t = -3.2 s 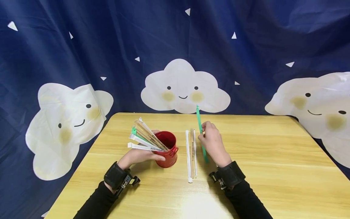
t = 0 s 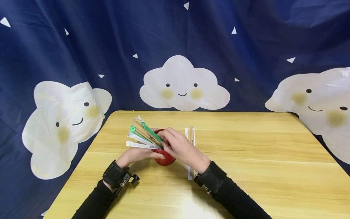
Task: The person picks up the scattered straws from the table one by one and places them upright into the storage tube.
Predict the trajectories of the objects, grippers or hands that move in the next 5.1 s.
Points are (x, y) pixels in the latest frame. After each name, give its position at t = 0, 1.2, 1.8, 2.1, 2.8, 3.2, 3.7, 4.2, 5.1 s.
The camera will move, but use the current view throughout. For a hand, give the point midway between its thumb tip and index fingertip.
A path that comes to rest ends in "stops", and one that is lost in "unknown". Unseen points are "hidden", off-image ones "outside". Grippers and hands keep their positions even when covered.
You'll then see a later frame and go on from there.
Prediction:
thin white wrapped straw: (194, 145) (194, 145) (194, 145) (195, 151) (199, 151) (201, 151) (201, 143) (199, 131) (193, 120)
right hand: (160, 140) (186, 130) (197, 143) (196, 146) (199, 147) (200, 148) (199, 138) (198, 128) (194, 122)

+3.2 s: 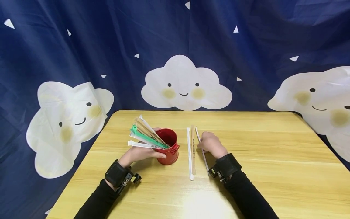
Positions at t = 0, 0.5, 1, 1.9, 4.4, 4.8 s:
thin white wrapped straw: (202, 151) (202, 143) (200, 130) (195, 120) (157, 137) (155, 139)
right hand: (201, 147) (200, 138) (200, 128) (196, 122) (161, 141) (167, 135)

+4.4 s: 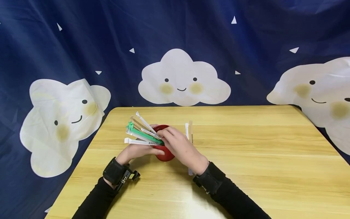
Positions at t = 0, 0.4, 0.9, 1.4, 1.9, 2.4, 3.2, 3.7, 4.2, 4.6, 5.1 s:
brown paper-wrapped straw: (192, 139) (192, 139) (192, 139) (192, 139) (191, 145) (191, 145) (191, 144) (191, 142) (187, 127) (183, 115) (180, 112)
right hand: (159, 138) (164, 132) (189, 122) (193, 133) (192, 141) (193, 141) (193, 142) (192, 137) (189, 126) (186, 119) (182, 115)

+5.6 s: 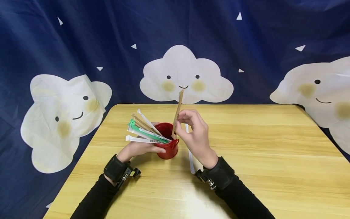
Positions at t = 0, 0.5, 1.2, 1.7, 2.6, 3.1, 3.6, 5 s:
brown paper-wrapped straw: (177, 115) (172, 122) (161, 127) (157, 127) (153, 130) stops
wide white wrapped straw: (190, 153) (190, 153) (190, 153) (190, 153) (190, 153) (190, 153) (189, 147) (189, 144)
right hand: (178, 119) (173, 124) (165, 132) (164, 131) (187, 117) (192, 127) (187, 143) (186, 143)

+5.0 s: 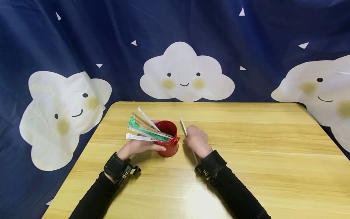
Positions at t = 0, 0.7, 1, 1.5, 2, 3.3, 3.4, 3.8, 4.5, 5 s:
wide white wrapped straw: (190, 143) (187, 132) (183, 125) (183, 119) (178, 119) (157, 122) (157, 122) (157, 123) (153, 125) (153, 125)
right hand: (187, 141) (184, 128) (183, 124) (183, 115) (180, 117) (163, 124) (162, 125) stops

